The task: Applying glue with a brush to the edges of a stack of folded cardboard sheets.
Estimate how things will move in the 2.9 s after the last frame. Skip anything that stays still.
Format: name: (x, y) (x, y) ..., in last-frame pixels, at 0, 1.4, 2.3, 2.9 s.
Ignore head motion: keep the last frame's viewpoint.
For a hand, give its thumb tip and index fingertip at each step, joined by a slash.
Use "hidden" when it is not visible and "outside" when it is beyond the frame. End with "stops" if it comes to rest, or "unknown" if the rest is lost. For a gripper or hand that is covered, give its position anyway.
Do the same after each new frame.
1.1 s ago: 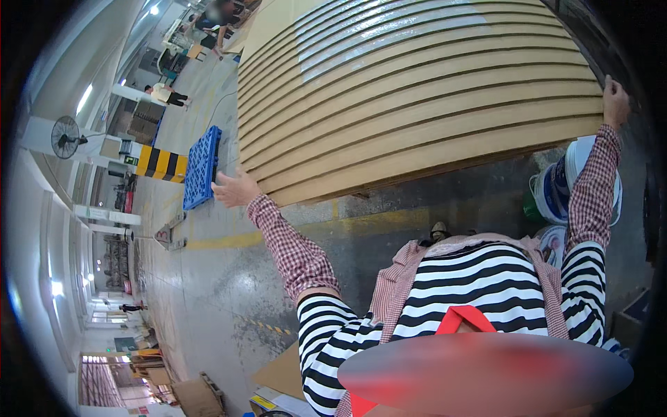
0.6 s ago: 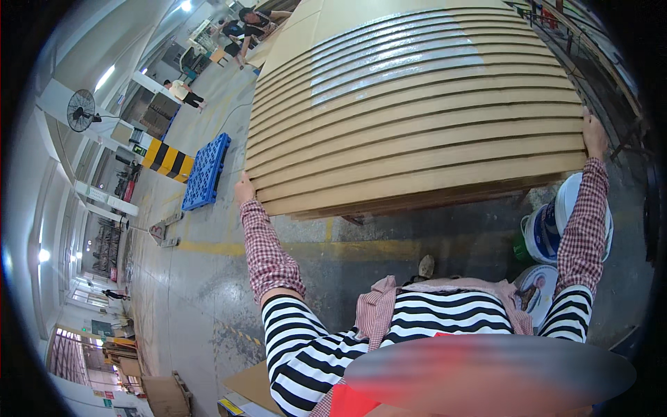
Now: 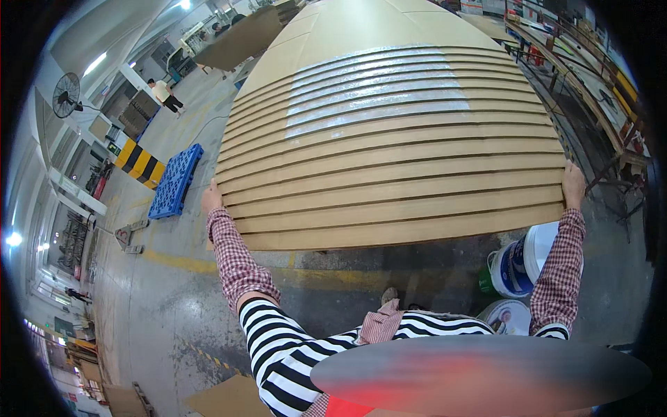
fanned stack of folded cardboard sheets: (384, 141) (363, 142) (353, 148) (355, 145)
left hand: (215, 179)/(216, 191) (227, 186)/(216, 180) (228, 183)/(217, 176) (244, 186)/(234, 177)
right hand: (570, 160)/(570, 169) (568, 153)/(569, 161) (547, 165)/(560, 152) (563, 171)/(572, 163)

